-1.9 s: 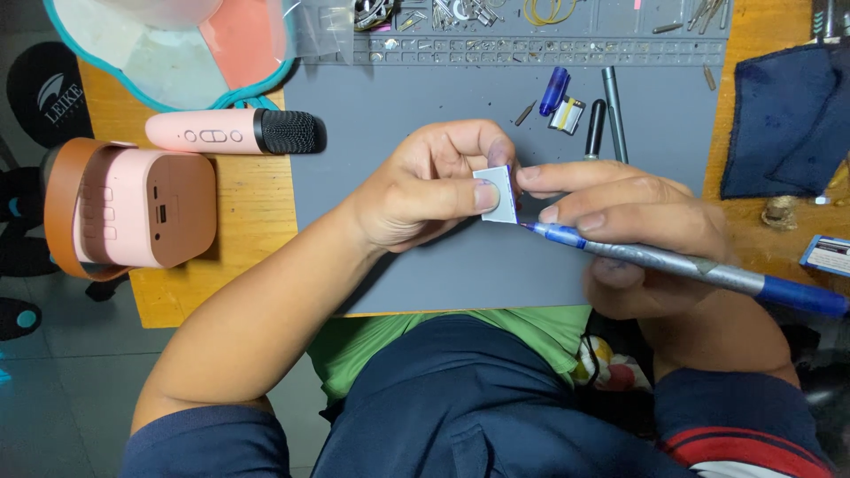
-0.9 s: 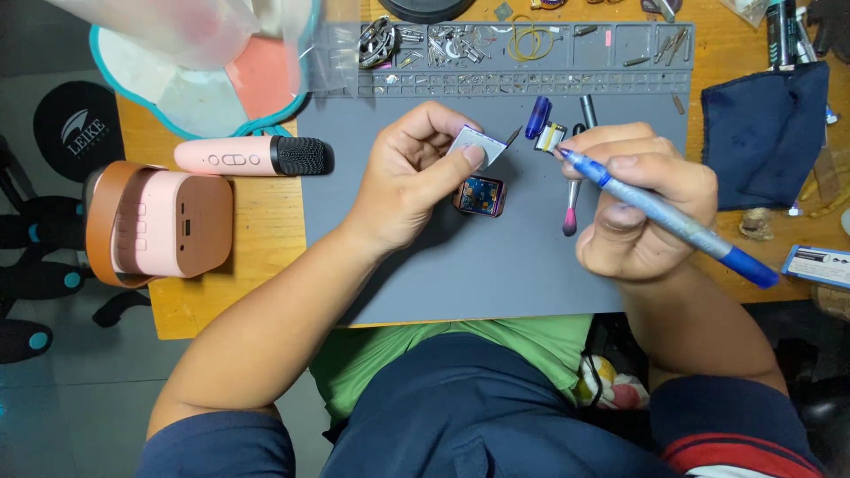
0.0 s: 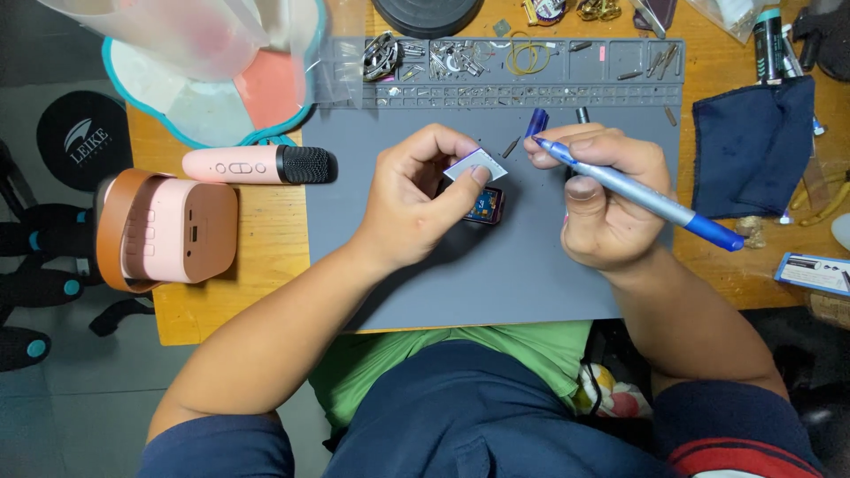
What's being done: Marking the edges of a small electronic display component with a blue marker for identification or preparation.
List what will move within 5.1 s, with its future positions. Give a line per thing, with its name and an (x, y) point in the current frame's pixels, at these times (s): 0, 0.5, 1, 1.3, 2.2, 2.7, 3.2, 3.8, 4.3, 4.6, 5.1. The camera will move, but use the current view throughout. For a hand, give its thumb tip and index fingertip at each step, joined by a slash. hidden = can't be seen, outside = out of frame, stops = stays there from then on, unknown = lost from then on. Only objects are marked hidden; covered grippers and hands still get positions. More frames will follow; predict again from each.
blue and silver marker: (637, 193) (631, 204) (608, 228) (607, 223) (596, 237) (596, 235) (595, 235) (604, 230) (603, 220) (591, 222) (586, 223)
left hand: (481, 180)/(479, 166) (480, 178)/(475, 167) (476, 178)/(471, 167) (475, 176)/(470, 165) (476, 179)/(467, 168) (479, 179)/(470, 171) (479, 179)/(469, 171) (471, 174)/(459, 159) (468, 172)/(456, 167) stops
right hand: (566, 177)/(578, 150) (558, 194)/(567, 162) (530, 200)/(546, 182) (533, 197)/(548, 178) (528, 206)/(541, 188) (523, 204)/(539, 189) (519, 207)/(534, 189) (531, 198)/(543, 184) (539, 187)/(545, 171) (524, 189)/(535, 174) (517, 187)/(531, 176)

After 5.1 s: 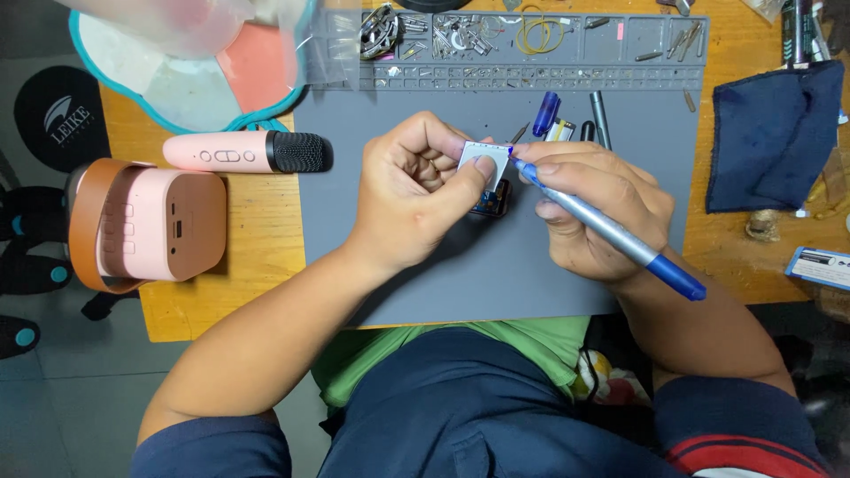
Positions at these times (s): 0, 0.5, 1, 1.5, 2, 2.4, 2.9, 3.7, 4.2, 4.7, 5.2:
blue and silver marker: (608, 227) (609, 227) (616, 226) (609, 228) (610, 231) (607, 234) (608, 236) (603, 244) (606, 242) (596, 245) (603, 242)
right hand: (531, 186)/(548, 174) (531, 186)/(549, 174) (534, 194)/(549, 174) (533, 188)/(550, 176) (530, 192)/(546, 176) (524, 197)/(537, 182) (525, 199)/(537, 184) (518, 212)/(532, 194) (521, 211)/(534, 192) (514, 213)/(527, 195) (520, 205)/(532, 190)

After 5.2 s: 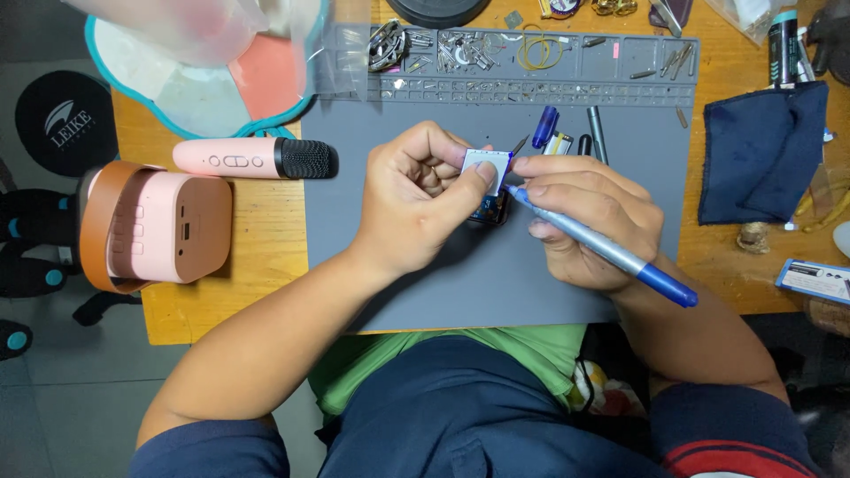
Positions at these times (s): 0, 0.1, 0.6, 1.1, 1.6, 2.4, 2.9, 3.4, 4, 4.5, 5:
small white square display panel: (483, 171) (485, 171) (483, 170) (481, 150) (482, 152) (486, 156) (485, 158) (486, 161) (480, 139) (483, 157) (485, 165)
blue and silver marker: (600, 244) (597, 247) (601, 246) (648, 237) (631, 213) (607, 231) (605, 230) (609, 232) (664, 225) (649, 209) (631, 225)
left hand: (483, 176)/(466, 178) (481, 175)/(464, 178) (483, 174)/(466, 176) (482, 162)/(486, 135) (482, 161)/(478, 151) (485, 169)/(479, 157) (484, 170)/(478, 159) (487, 170)/(480, 162) (473, 158)/(463, 136) (485, 170)/(483, 156) (486, 176)/(470, 171)
right hand: (522, 209)/(533, 195) (518, 218)/(529, 200) (520, 220)/(530, 199) (566, 208)/(579, 184) (553, 196)/(562, 173) (530, 199)/(545, 184) (530, 200)/(544, 182) (533, 204)/(545, 186) (580, 198)/(589, 174) (574, 190)/(586, 160) (561, 195)/(573, 171)

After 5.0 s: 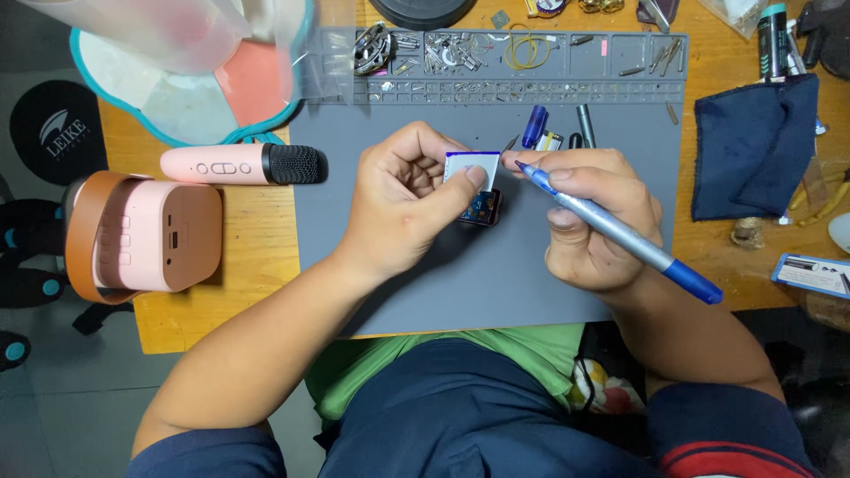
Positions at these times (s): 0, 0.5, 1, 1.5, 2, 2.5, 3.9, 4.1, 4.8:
small white square display panel: (471, 171) (471, 180) (473, 182) (475, 183) (479, 183) (477, 182) (463, 148) (464, 153) (469, 162)
blue and silver marker: (618, 230) (597, 238) (596, 240) (599, 240) (611, 243) (612, 242) (666, 234) (661, 230) (606, 230)
left hand: (473, 182)/(457, 177) (475, 189)/(455, 188) (477, 193)/(457, 192) (477, 195)/(460, 190) (480, 195)/(464, 194) (478, 193)/(462, 192) (465, 167)/(466, 119) (467, 167)/(471, 145) (475, 178)/(472, 164)
right hand: (548, 201)/(558, 176) (530, 205)/(541, 186) (520, 205)/(534, 186) (527, 207)/(538, 184) (537, 208)/(550, 189) (530, 211)/(542, 196) (583, 214)/(590, 184) (576, 208)/(586, 176) (530, 203)/(539, 184)

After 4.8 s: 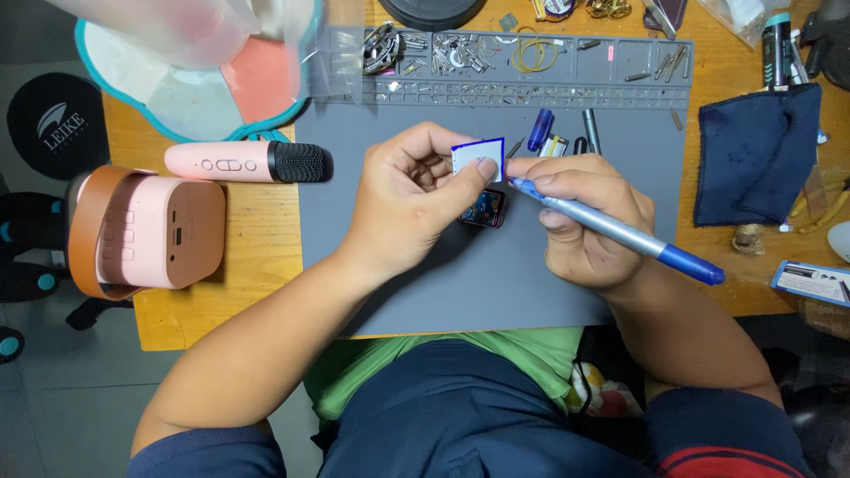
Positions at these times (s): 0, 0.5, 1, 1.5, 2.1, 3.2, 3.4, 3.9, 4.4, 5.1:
small white square display panel: (478, 161) (478, 162) (477, 154) (485, 159) (483, 173) stops
blue and silver marker: (615, 230) (612, 232) (662, 215) (640, 222) (620, 231) (605, 232) (610, 234) (612, 236) (620, 238) (617, 242)
left hand: (483, 177)/(480, 162) (484, 177)/(480, 166) (477, 171)/(467, 156) (480, 171)/(473, 160) (483, 182)/(468, 185) stops
right hand: (539, 203)/(549, 184) (534, 206)/(543, 187) (582, 196)/(592, 166) (569, 203)/(579, 174) (550, 205)/(565, 178) (537, 198)/(547, 180) (539, 201)/(549, 182) (540, 202)/(549, 184) (541, 212)/(553, 190) (538, 214)/(548, 195)

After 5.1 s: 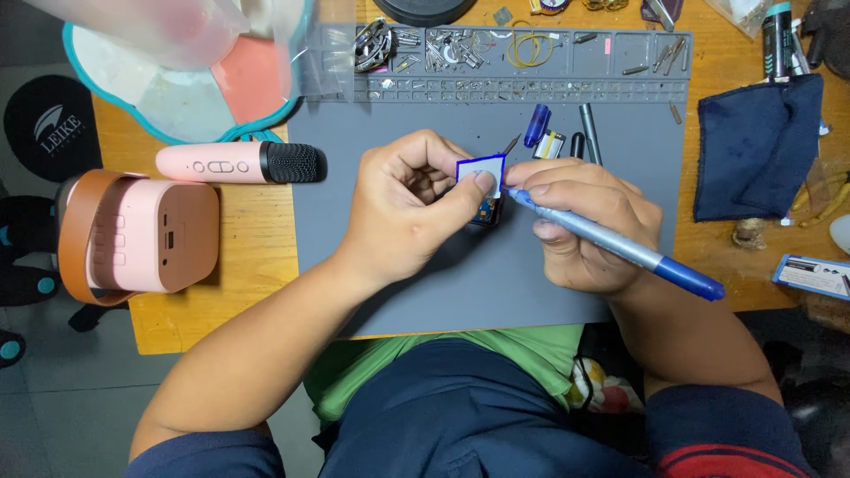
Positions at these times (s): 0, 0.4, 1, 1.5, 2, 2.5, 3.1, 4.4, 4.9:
small white square display panel: (481, 177) (466, 149) (476, 155) (473, 153) (475, 163) (476, 164) (480, 169) stops
blue and silver marker: (614, 242) (650, 222) (649, 219) (640, 212) (622, 217) (621, 217) (612, 226) stops
left hand: (481, 187)/(463, 189) (470, 162)/(462, 154) (471, 168)/(467, 153) (476, 168)/(475, 154) (475, 174)/(464, 169) (478, 174)/(463, 177) (482, 179)/(464, 182) stops
right hand: (534, 214)/(543, 194) (569, 206)/(575, 177) (576, 194)/(588, 168) (570, 196)/(581, 162) (548, 193)/(564, 159) (549, 193)/(563, 160) (537, 192)/(554, 168) stops

